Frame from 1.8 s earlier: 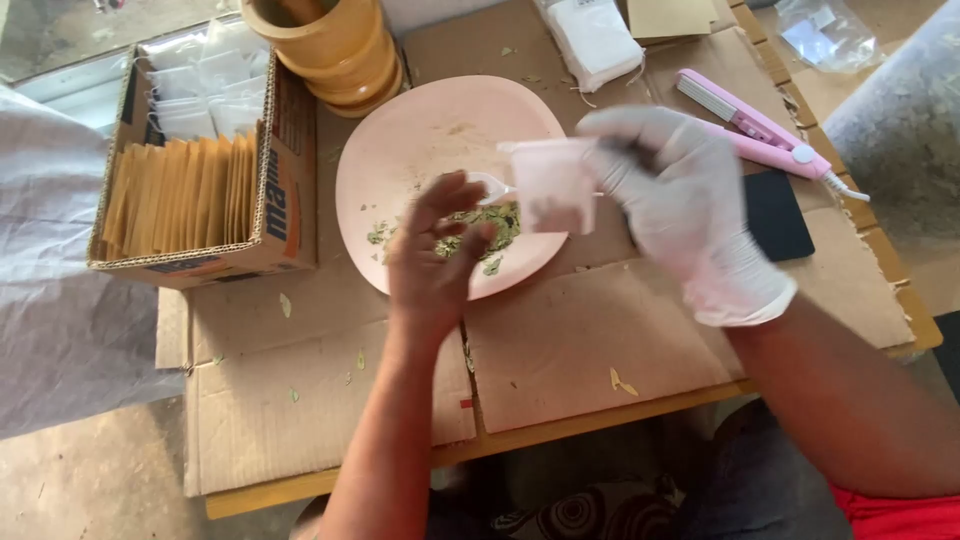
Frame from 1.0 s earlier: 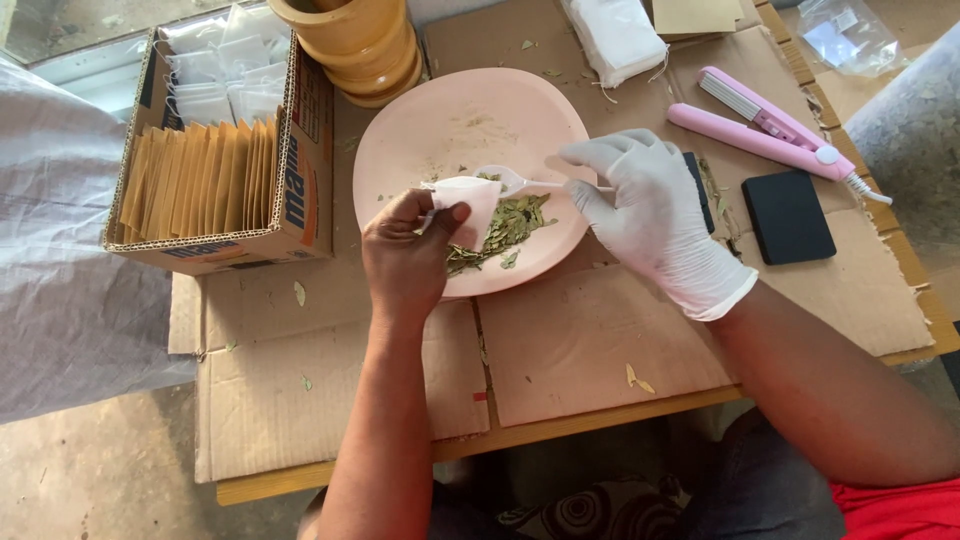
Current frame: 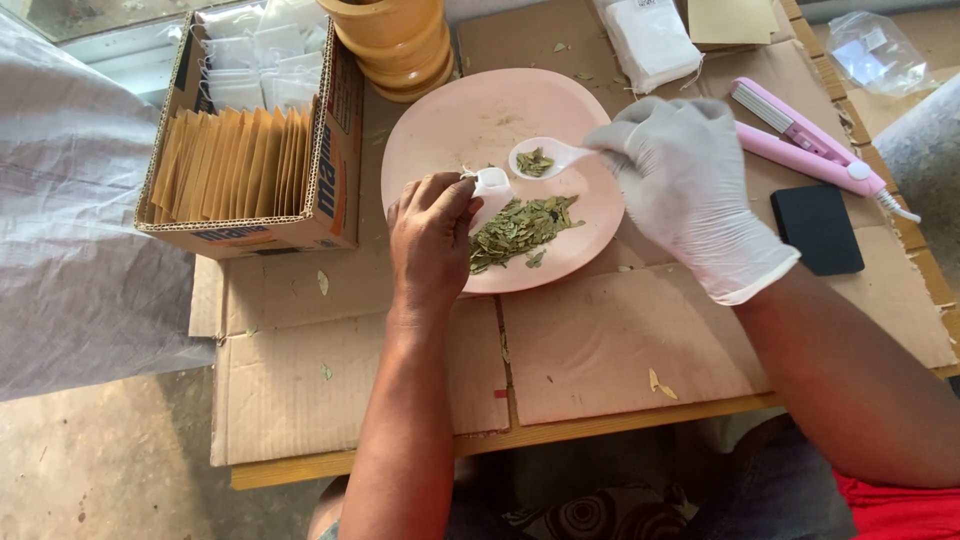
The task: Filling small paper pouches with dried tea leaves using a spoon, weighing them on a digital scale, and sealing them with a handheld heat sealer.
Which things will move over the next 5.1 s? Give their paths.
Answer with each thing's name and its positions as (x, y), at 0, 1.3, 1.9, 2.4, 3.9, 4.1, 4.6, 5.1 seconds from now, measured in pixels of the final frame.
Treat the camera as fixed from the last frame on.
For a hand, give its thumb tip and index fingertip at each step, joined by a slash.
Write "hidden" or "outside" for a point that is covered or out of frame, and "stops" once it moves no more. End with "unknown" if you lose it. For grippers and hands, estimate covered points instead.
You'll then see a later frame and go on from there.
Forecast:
white paper tea pouch: (487, 192) (499, 206) (500, 207) (477, 182) (544, 189) (589, 170) (709, 163) (711, 173)
white plastic spoon: (564, 154) (543, 146) (547, 144) (561, 119) hidden (548, 186) stops
left hand: (473, 200)/(477, 186) (478, 200)/(485, 189) (480, 199)/(490, 184) (463, 186)/(472, 214) (541, 224)/(533, 182) (549, 227)/(533, 177) (509, 200)/(502, 171) (510, 204)/(506, 177)
right hand: (604, 154)/(584, 143) (605, 118)/(559, 127) (601, 113)/(564, 131) (595, 111)/(578, 108) (576, 164)/(571, 159) (625, 141)/(619, 138) (747, 132)/(728, 128) (745, 137)/(722, 138)

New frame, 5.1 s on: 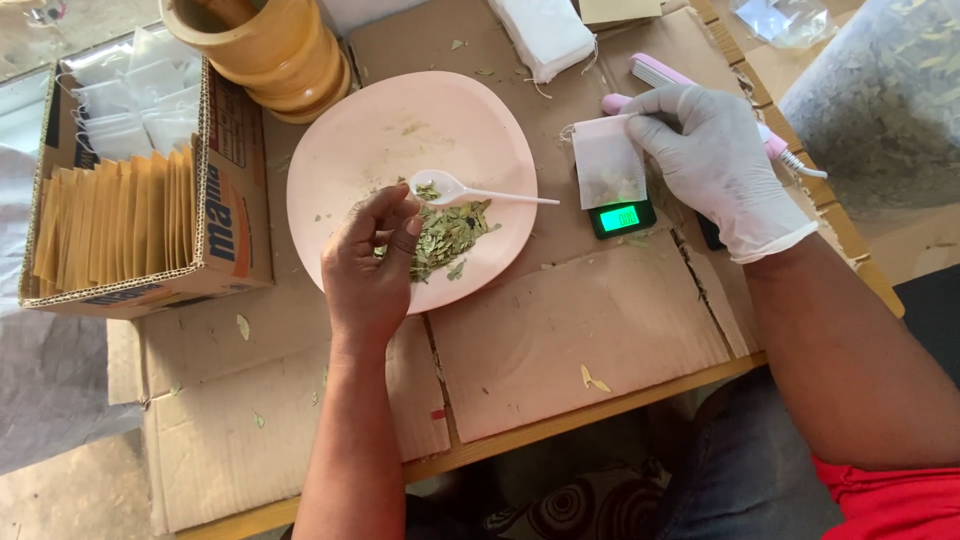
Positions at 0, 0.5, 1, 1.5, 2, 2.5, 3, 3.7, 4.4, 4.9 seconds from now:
white paper tea pouch: (607, 162) (609, 164) (609, 166) (609, 166) (609, 166) (609, 166) (605, 167) (512, 215) (496, 242) (488, 240)
left hand: (413, 222)/(405, 194) (415, 223)/(407, 195) (414, 223)/(404, 193) (412, 221)/(401, 193) (415, 222)/(403, 194) (415, 222)/(403, 194) (412, 222)/(402, 196) (455, 238)/(444, 206) (463, 240)/(456, 213) (479, 249)/(477, 235)
right hand: (636, 121)/(614, 125) (631, 127)/(610, 104) (631, 108)/(630, 110) (657, 97)/(631, 92) (657, 100)/(632, 96) (632, 113)/(615, 116) (621, 128)/(608, 106) (536, 200)/(523, 177) (514, 217)/(503, 212) (505, 229)/(483, 219)

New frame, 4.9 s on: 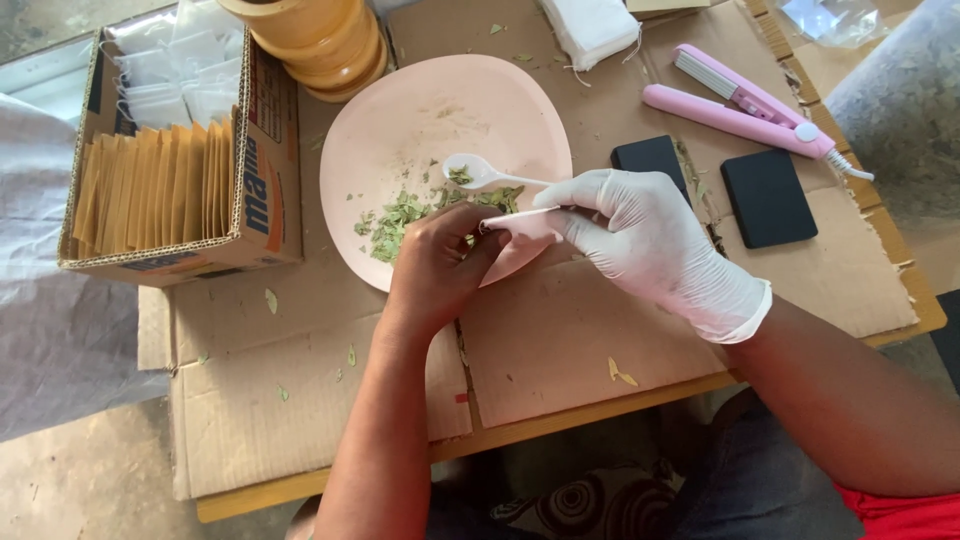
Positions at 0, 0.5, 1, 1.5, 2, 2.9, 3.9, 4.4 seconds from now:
white paper tea pouch: (522, 226) (644, 149) (643, 153) stops
left hand: (511, 236)/(510, 222) (478, 218)/(481, 212) stops
right hand: (542, 215)/(522, 204) (680, 119)/(688, 155) (684, 134)/(656, 133) (680, 132)/(659, 130) (678, 124)/(655, 104) (683, 119)/(660, 101) (668, 117)/(650, 93) (737, 49)/(726, 23)

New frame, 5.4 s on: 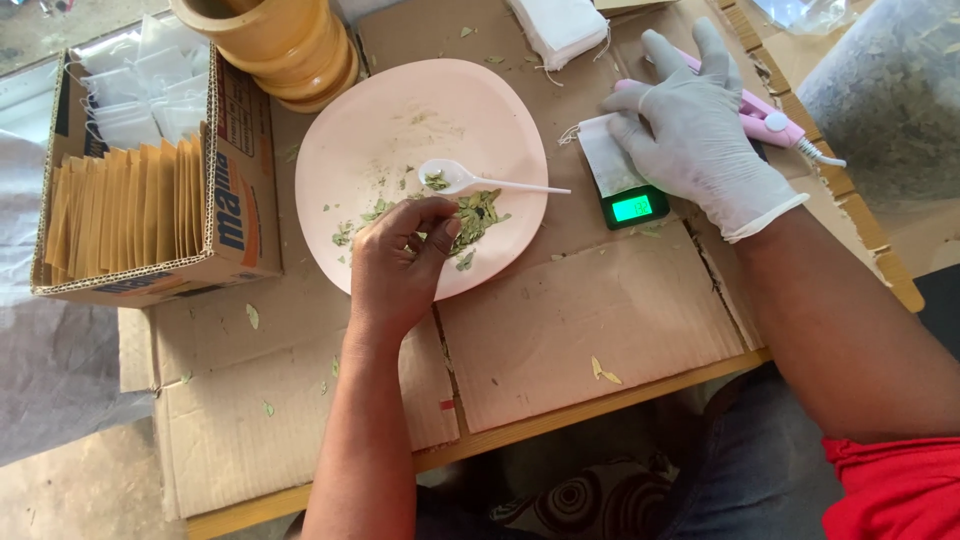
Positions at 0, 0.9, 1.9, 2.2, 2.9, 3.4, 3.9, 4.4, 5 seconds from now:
white paper tea pouch: (610, 156) (503, 238) (471, 263) (393, 219) (424, 218) (420, 218) (423, 214) (446, 222) (465, 244)
pink handheld heat sealer: (711, 96) (711, 96) (711, 96) (711, 96) (707, 93) (711, 95) (710, 64) (526, 205) (515, 207)
left hand: (454, 223)/(455, 216) (512, 241)/(501, 256) (445, 274)/(444, 237) (374, 229)/(370, 218) (408, 225)/(399, 211) (409, 224)/(400, 216) (410, 223)/(399, 211) (432, 225)/(431, 214) (444, 227)/(441, 215)
right hand: (621, 119)/(607, 115) (521, 216)/(512, 226) (510, 197)/(485, 165) (680, 107)/(679, 87) (663, 95)/(714, 102) (668, 117)/(707, 93) (674, 91)/(696, 58) (510, 238)/(494, 172) (506, 235)/(493, 172)

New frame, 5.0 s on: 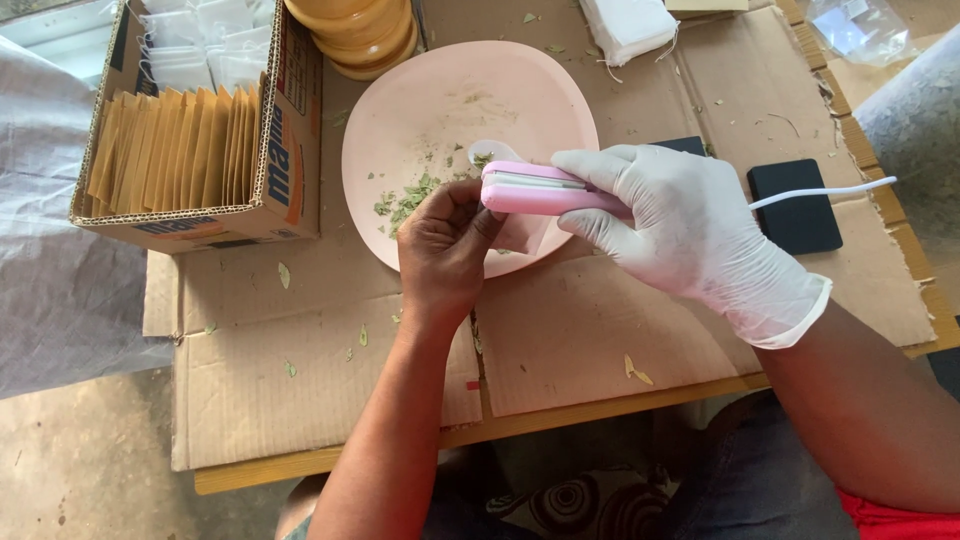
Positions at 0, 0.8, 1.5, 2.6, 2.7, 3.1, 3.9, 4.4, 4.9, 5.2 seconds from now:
right hand: (564, 221)/(559, 155) (563, 218)/(558, 156) (561, 217)/(560, 158) (559, 212)/(559, 161) (559, 212)/(560, 163) (562, 207)/(564, 160) (553, 218)/(556, 170) (553, 227)/(554, 166) (551, 225)/(557, 184) (550, 227)/(556, 181)

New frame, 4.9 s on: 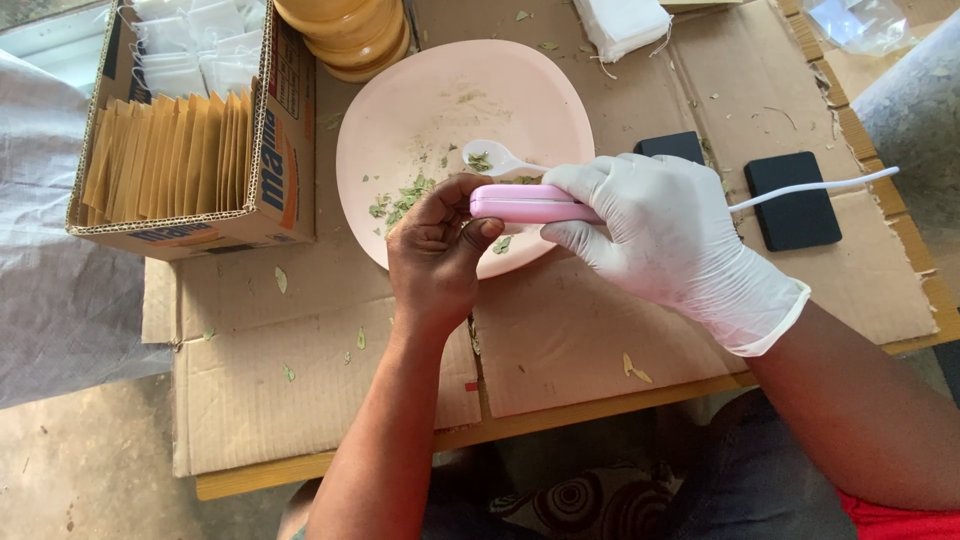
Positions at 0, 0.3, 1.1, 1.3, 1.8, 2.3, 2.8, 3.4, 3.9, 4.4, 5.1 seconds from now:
left hand: (498, 218)/(490, 187) (500, 217)/(490, 187) (507, 223)/(495, 186) (508, 221)/(497, 185) (520, 226)/(506, 178) (513, 216)/(518, 207) stops
right hand: (544, 225)/(550, 183) (543, 226)/(548, 180) (538, 225)/(535, 163) (540, 221)/(545, 196) (545, 211)/(564, 194) (554, 214)/(566, 187) (556, 214)/(562, 181) (552, 214)/(557, 178) (550, 214)/(558, 181) (552, 214)/(555, 175) (550, 215)/(552, 175)

